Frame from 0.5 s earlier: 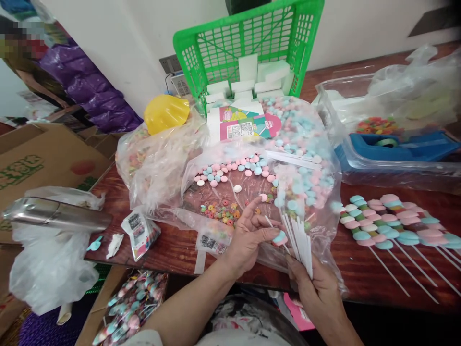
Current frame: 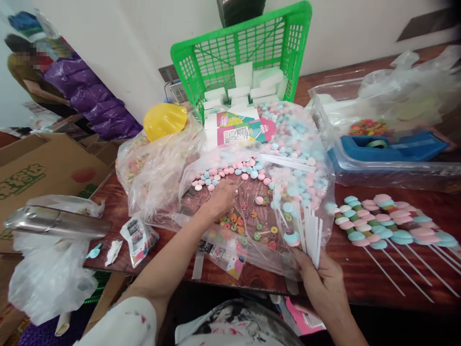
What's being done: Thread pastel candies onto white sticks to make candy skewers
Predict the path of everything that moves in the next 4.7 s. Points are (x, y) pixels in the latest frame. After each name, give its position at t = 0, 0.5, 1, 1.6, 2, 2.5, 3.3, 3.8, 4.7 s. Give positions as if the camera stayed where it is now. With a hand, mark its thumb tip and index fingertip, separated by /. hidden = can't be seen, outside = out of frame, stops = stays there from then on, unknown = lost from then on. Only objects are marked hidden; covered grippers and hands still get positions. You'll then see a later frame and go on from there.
bundle of white sticks: (312, 237) (317, 240) (295, 235) (292, 238) (289, 236) (296, 238) (300, 241) (306, 234) (325, 246)
white skewer stick with candies: (290, 236) (295, 237) (283, 238) (282, 241) (281, 241) (281, 242) (285, 247) (297, 235) (303, 242)
pale pink candy: hidden hidden (260, 204) (261, 211) (265, 212) (263, 214) (278, 235) (292, 226) (296, 228)
left hand: (240, 193)/(244, 191) (263, 204)/(268, 206) (264, 206)/(264, 197) (264, 213)/(265, 203) (271, 218)/(273, 207) (267, 214)/(266, 206) (279, 244)/(284, 226) (253, 261)/(254, 274) (277, 252)/(285, 252)
right hand: (296, 250)/(292, 256) (303, 253)/(295, 245) (292, 252)/(281, 243) (293, 255)/(281, 246) (292, 254)/(280, 248) (289, 255)/(280, 249) (288, 258)/(280, 254) (309, 255)/(308, 262) (314, 263)/(313, 275)

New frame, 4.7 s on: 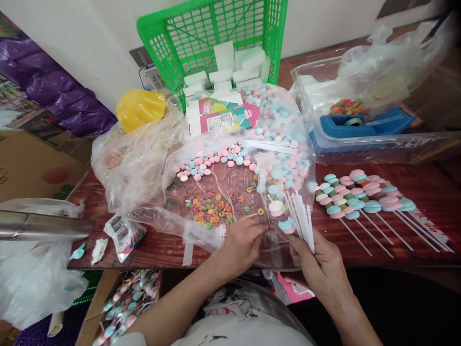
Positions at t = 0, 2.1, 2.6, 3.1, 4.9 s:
bundle of white sticks: (303, 221) hidden hidden (299, 213) hidden
white skewer stick with candies: (283, 220) hidden hidden (279, 203) hidden
pink and blue candy: hidden hidden hidden (235, 146) (249, 194)
left hand: (261, 232)/(268, 231) (255, 215)/(262, 218) (231, 160)/(235, 160) (236, 155)/(242, 152) (247, 201)/(245, 189)

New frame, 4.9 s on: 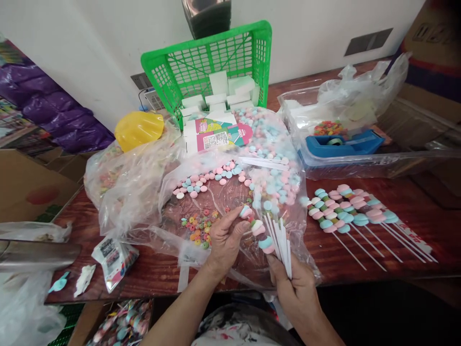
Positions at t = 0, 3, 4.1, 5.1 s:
bundle of white sticks: hidden (334, 239) (286, 253) (288, 248)
left hand: (245, 219)/(243, 207) (231, 179)/(235, 183) (248, 231)/(239, 215) (252, 229)/(249, 217)

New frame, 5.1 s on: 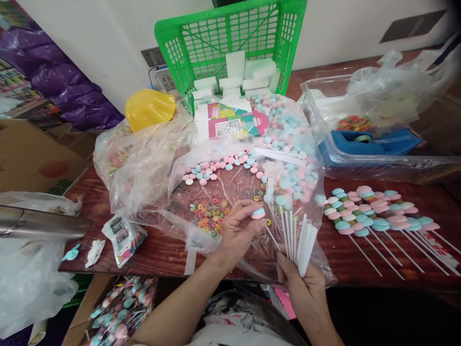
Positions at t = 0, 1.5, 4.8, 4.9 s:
bundle of white sticks: (301, 244) (309, 230) (377, 297) (344, 293)
white skewer stick with candies: (273, 238) (303, 231) (307, 261) (293, 262)
pink and blue candy: (258, 213) (304, 233) (311, 267) (296, 268)
yellow candy ring: hidden hidden (276, 226) (263, 232)
left hand: (267, 222)/(265, 209) (221, 232)/(226, 233) (282, 230)/(277, 209) (269, 240)/(262, 215)
right hand: (278, 255)/(272, 249) (316, 255)/(308, 240) (317, 304)/(323, 327) (310, 304)/(309, 320)

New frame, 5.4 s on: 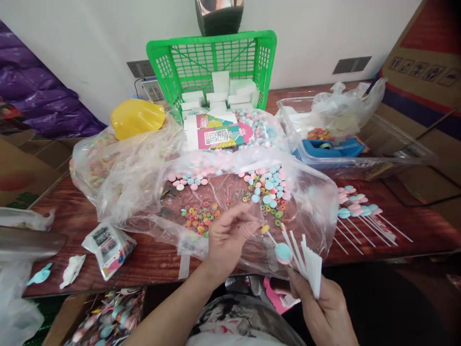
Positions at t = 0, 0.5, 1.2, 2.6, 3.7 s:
bundle of white sticks: (309, 264) (331, 242) (289, 263) (310, 220) (334, 173)
white skewer stick with candies: (281, 249) (297, 231) (268, 257) (297, 217) (315, 172)
pink and blue candy: (283, 253) (298, 236) (271, 260) (299, 220) (316, 172)
yellow candy ring: (265, 229) (293, 219) (260, 247) (295, 214) (312, 167)
left hand: (258, 225)/(255, 208) (259, 223)/(259, 216) (253, 237)/(252, 235) (236, 221)/(240, 211) (293, 195)/(290, 187)
right hand: (290, 278)/(286, 287) (298, 254)/(304, 277) (280, 275)/(273, 278) (303, 232)/(299, 225) (319, 186)/(314, 186)

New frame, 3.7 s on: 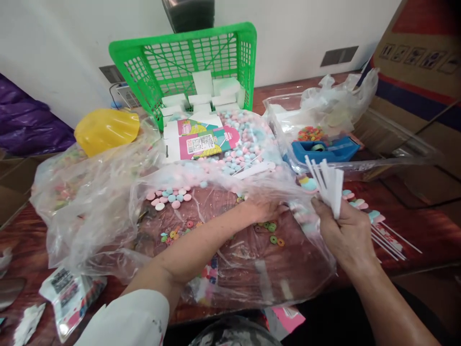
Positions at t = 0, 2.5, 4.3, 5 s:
bundle of white sticks: (330, 186) (360, 198) hidden (294, 247)
white skewer stick with candies: (308, 185) (332, 185) hidden (271, 242)
pink and blue candy: (310, 185) (334, 189) hidden (271, 246)
yellow candy ring: (305, 180) (330, 182) hidden hidden
left hand: (286, 209)/(283, 198) (274, 214)/(275, 214) (266, 345)/(277, 321) (231, 272)/(237, 276)
right hand: (313, 202)/(309, 201) (334, 209)/(333, 205) unknown

